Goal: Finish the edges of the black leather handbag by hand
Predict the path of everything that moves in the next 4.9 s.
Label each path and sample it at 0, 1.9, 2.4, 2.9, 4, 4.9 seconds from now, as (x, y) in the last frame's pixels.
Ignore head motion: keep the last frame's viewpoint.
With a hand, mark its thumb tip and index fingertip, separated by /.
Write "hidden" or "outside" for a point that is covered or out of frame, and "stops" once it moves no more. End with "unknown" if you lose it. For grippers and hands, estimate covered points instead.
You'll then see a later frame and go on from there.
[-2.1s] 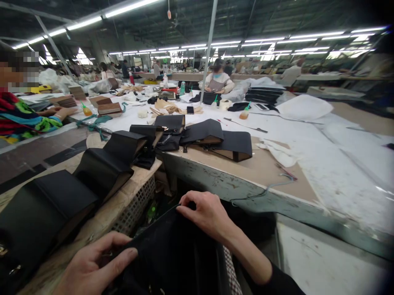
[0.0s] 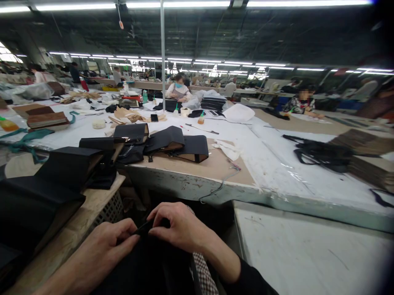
black leather handbag: (151, 267) hidden hidden (205, 278) (200, 280) (202, 281)

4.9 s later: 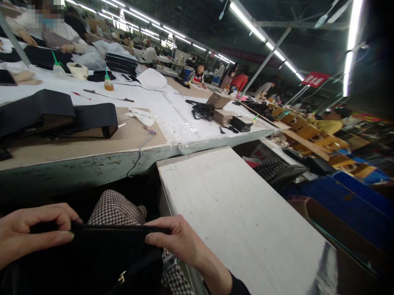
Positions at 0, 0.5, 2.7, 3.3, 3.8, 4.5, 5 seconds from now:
black leather handbag: (95, 262) (97, 262) (94, 240) (92, 264) (74, 270) (64, 271) (66, 269)
right hand: (147, 239)/(141, 233) (145, 226)/(142, 227) (88, 232)/(93, 237) (88, 233)/(91, 241) (53, 244)/(67, 247) (54, 236)/(48, 224) (48, 235)/(37, 233)

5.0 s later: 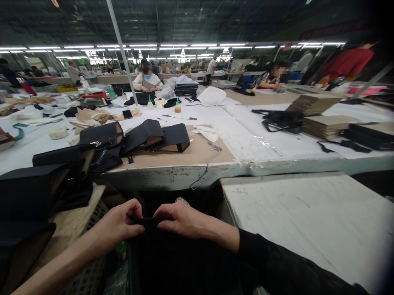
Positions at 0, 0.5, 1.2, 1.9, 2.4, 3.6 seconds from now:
black leather handbag: (172, 262) (168, 264) (164, 260) (157, 260) (155, 261) (159, 267)
left hand: (145, 228)/(139, 220) (152, 231)/(154, 222) (154, 238)/(148, 223) (151, 239)/(147, 224) (147, 238)/(146, 226) (152, 220)/(147, 230)
right hand: (161, 227)/(154, 221) (176, 223)/(166, 217) (168, 221)/(163, 212) (152, 224)/(150, 219) (153, 227)/(153, 227) (154, 232)/(154, 233)

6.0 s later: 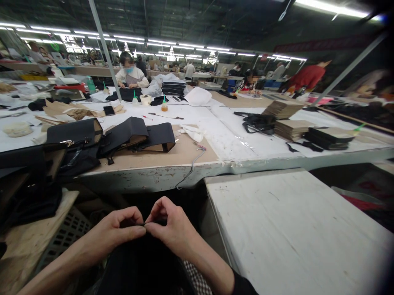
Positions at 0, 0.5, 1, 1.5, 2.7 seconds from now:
black leather handbag: (145, 265) (162, 261) (161, 259) (161, 264) (160, 273)
left hand: (146, 228)/(140, 232) (151, 225)/(142, 230) (151, 226)/(152, 230) (151, 228)/(150, 232) (157, 227)/(150, 231)
right hand: (149, 228)/(152, 216) (161, 229)/(153, 222) (162, 223)/(155, 221) (153, 228)/(152, 228) (156, 236)/(156, 229)

